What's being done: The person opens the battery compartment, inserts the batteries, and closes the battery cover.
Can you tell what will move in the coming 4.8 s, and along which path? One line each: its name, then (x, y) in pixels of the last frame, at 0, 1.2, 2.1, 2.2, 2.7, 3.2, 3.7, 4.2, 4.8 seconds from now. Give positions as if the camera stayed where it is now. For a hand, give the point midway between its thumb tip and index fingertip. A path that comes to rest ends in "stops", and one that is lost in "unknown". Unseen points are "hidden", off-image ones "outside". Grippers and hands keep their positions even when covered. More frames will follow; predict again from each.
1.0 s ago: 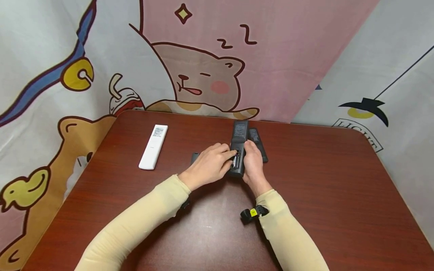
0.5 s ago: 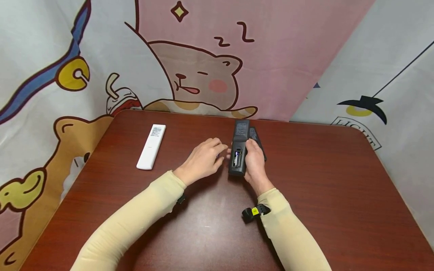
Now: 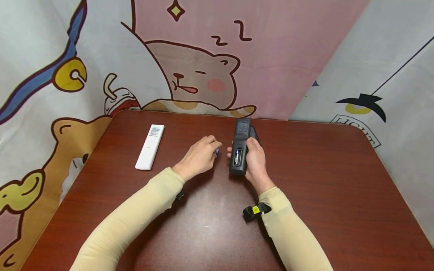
blue battery: (217, 152) (216, 154) (215, 154) (216, 154) (216, 153) (220, 152) (227, 155) (231, 157) (234, 159)
left hand: (223, 149) (222, 154) (221, 155) (221, 155) (222, 155) (226, 151) (234, 152) (238, 156) (240, 159)

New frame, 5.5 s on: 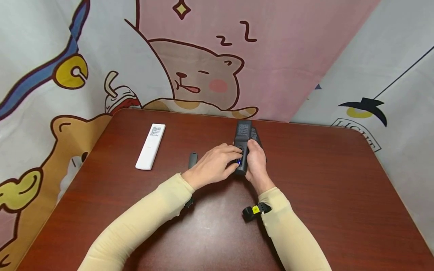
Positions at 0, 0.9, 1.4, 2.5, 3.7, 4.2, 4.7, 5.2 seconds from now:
large black remote control: (242, 147) (239, 147) (235, 148) (239, 150) (235, 151) (233, 153) stops
blue battery: (239, 162) (237, 160) (233, 160) (236, 162) (233, 164) (230, 165) (229, 165) hidden
black battery cover: (193, 160) (193, 160) (193, 160) hidden (197, 163) (212, 159) (222, 161) (227, 164)
left hand: (245, 161) (244, 161) (239, 162) (209, 154) (206, 157) (220, 153) (231, 154) (236, 156)
right hand: (251, 138) (247, 139) (243, 139) (250, 140) (246, 142) (242, 143) stops

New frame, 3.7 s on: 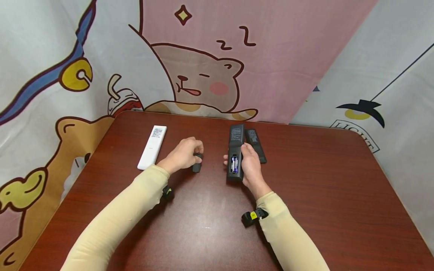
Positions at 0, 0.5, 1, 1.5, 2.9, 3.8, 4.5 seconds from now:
large black remote control: (235, 152) (233, 154) (231, 153) (230, 153) (233, 150) (245, 152) (270, 152)
black battery cover: (197, 163) (212, 159) (222, 161) (227, 163) (230, 163) (244, 164) (269, 165)
left hand: (206, 158) (221, 154) (231, 155) (236, 156) (240, 157) (227, 150) (208, 145)
right hand: (246, 143) (242, 144) (240, 145) (239, 143) (241, 141) (254, 144) (279, 143)

